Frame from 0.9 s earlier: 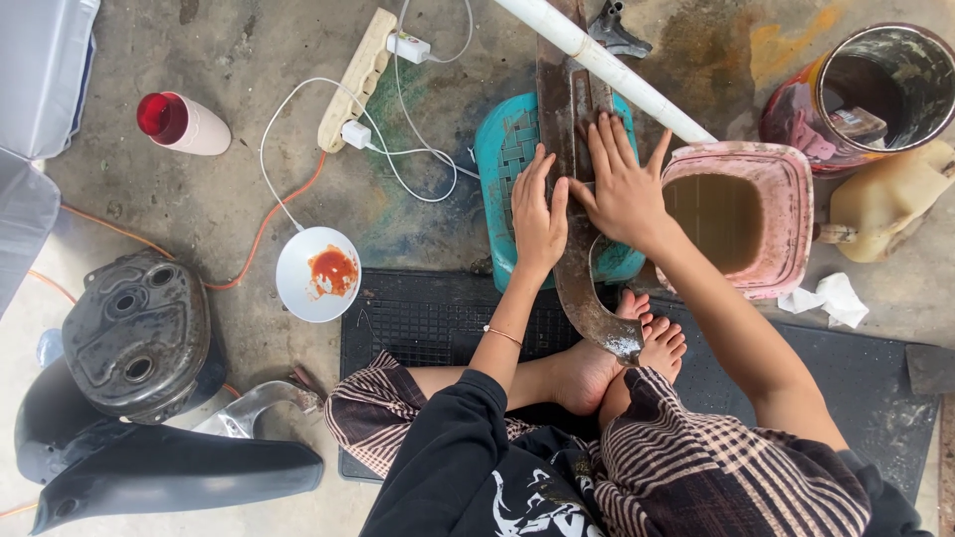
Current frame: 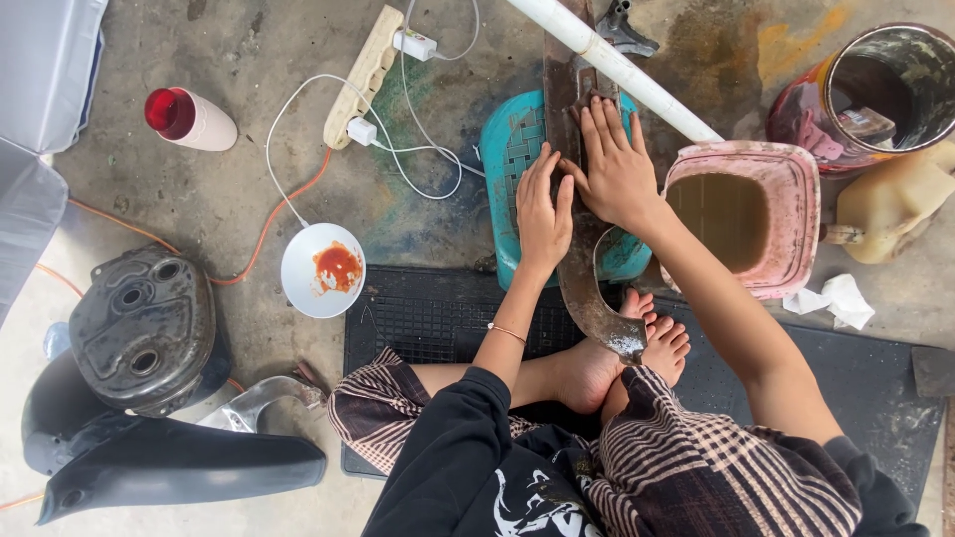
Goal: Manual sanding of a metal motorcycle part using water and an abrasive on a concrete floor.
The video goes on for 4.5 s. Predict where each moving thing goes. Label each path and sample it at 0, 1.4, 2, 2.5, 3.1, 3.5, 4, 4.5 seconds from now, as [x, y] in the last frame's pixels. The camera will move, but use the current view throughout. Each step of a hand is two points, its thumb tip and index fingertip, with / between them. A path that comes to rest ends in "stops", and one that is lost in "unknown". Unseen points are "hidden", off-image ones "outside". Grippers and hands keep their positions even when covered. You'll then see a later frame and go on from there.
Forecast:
right hand: [558, 162]/[583, 110] [574, 228]/[583, 180] [565, 232]/[577, 183] [568, 193]/[589, 143] [578, 186]/[600, 135] [571, 210]/[595, 155] [570, 207]/[590, 152] [563, 235]/[581, 179]

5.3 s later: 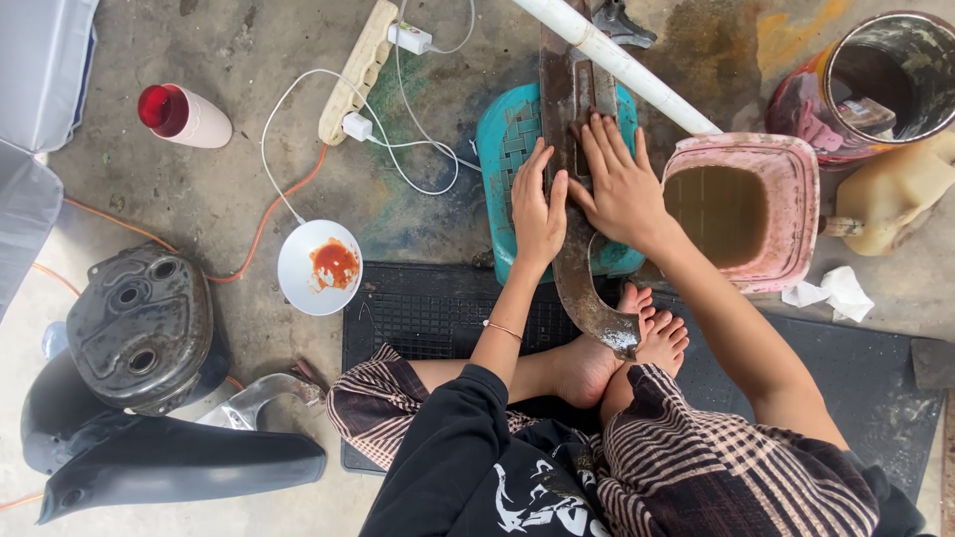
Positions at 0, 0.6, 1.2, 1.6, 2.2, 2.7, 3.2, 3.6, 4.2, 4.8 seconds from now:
right hand: [563, 183]/[584, 128] [562, 184]/[580, 130] [558, 242]/[574, 186] [567, 159]/[591, 103] [558, 255]/[575, 200] [561, 167]/[583, 113] [561, 252]/[579, 194] [559, 163]/[585, 104] [569, 208]/[579, 155] [560, 242]/[571, 190]

